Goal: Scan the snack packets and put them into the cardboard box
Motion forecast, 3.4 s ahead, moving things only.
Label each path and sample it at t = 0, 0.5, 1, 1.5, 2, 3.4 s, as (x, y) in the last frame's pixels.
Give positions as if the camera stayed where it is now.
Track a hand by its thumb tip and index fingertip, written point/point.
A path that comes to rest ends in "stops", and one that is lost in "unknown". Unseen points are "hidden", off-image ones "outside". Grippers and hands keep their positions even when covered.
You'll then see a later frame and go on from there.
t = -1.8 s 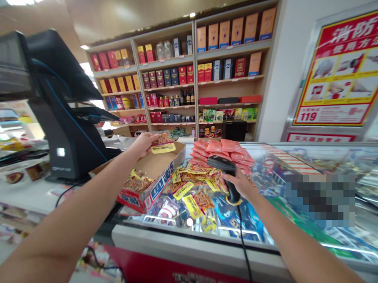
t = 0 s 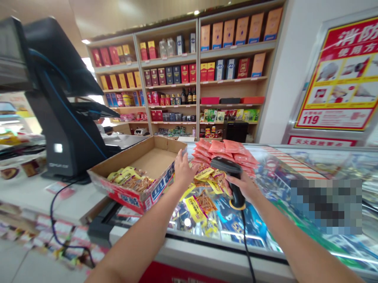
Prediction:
yellow-topped snack packet: hidden hidden (139, 184) (149, 158) (193, 154) (202, 169)
left hand: (196, 164)/(189, 154) (144, 186)/(149, 179) (142, 183)/(144, 179) (143, 157)/(136, 156) (188, 154)/(183, 158) (199, 171)/(195, 167)

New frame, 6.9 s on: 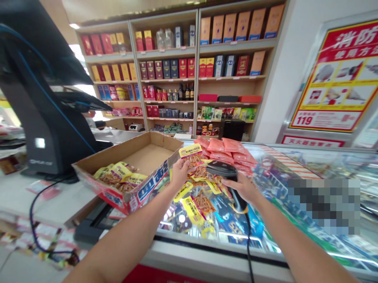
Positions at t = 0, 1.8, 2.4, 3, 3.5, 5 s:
yellow-topped snack packet: (193, 159) (190, 168) hidden hidden hidden hidden
yellow-topped snack packet: (131, 183) (158, 148) (195, 163) (195, 164) (194, 164) (181, 201)
yellow-topped snack packet: hidden hidden hidden hidden (127, 175) (164, 146)
left hand: (191, 160)/(191, 157) (155, 151)/(153, 149) (191, 162)/(192, 162) (191, 161)/(192, 162) (188, 160)/(185, 155) (161, 142)/(158, 143)
right hand: (220, 180)/(224, 187) (220, 178)/(225, 187) (224, 174)/(228, 184) (224, 175)/(227, 183) stops

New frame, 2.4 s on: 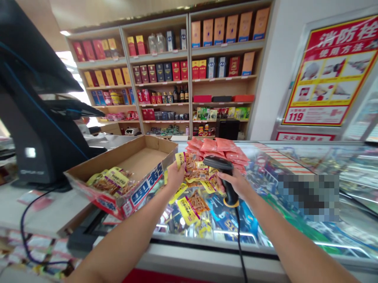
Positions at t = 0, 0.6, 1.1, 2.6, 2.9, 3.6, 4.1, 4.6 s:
yellow-topped snack packet: (188, 164) (188, 165) (187, 166) (171, 202) stops
yellow-topped snack packet: hidden hidden (121, 181) (156, 150) (185, 160) (190, 168) (184, 169) (182, 168)
left hand: (185, 163)/(186, 164) (185, 163)/(186, 164) (182, 162)/(179, 157) (154, 145)/(150, 147) (182, 156)/(182, 157) (185, 164)/(185, 163) (181, 166)/(181, 166) (179, 166)/(176, 166)
right hand: (216, 174)/(220, 183) (216, 175)/(220, 182) (214, 175)/(219, 182) (214, 176)/(219, 184) (214, 176)/(220, 185) (214, 178)/(219, 186) (214, 178)/(217, 185) (213, 181)/(214, 185)

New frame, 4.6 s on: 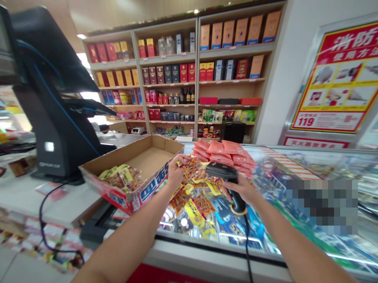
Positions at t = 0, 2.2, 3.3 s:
yellow-topped snack packet: (130, 176) (141, 150) (190, 161)
left hand: (186, 166)/(184, 165) (144, 155)/(142, 151) (190, 160)/(188, 156)

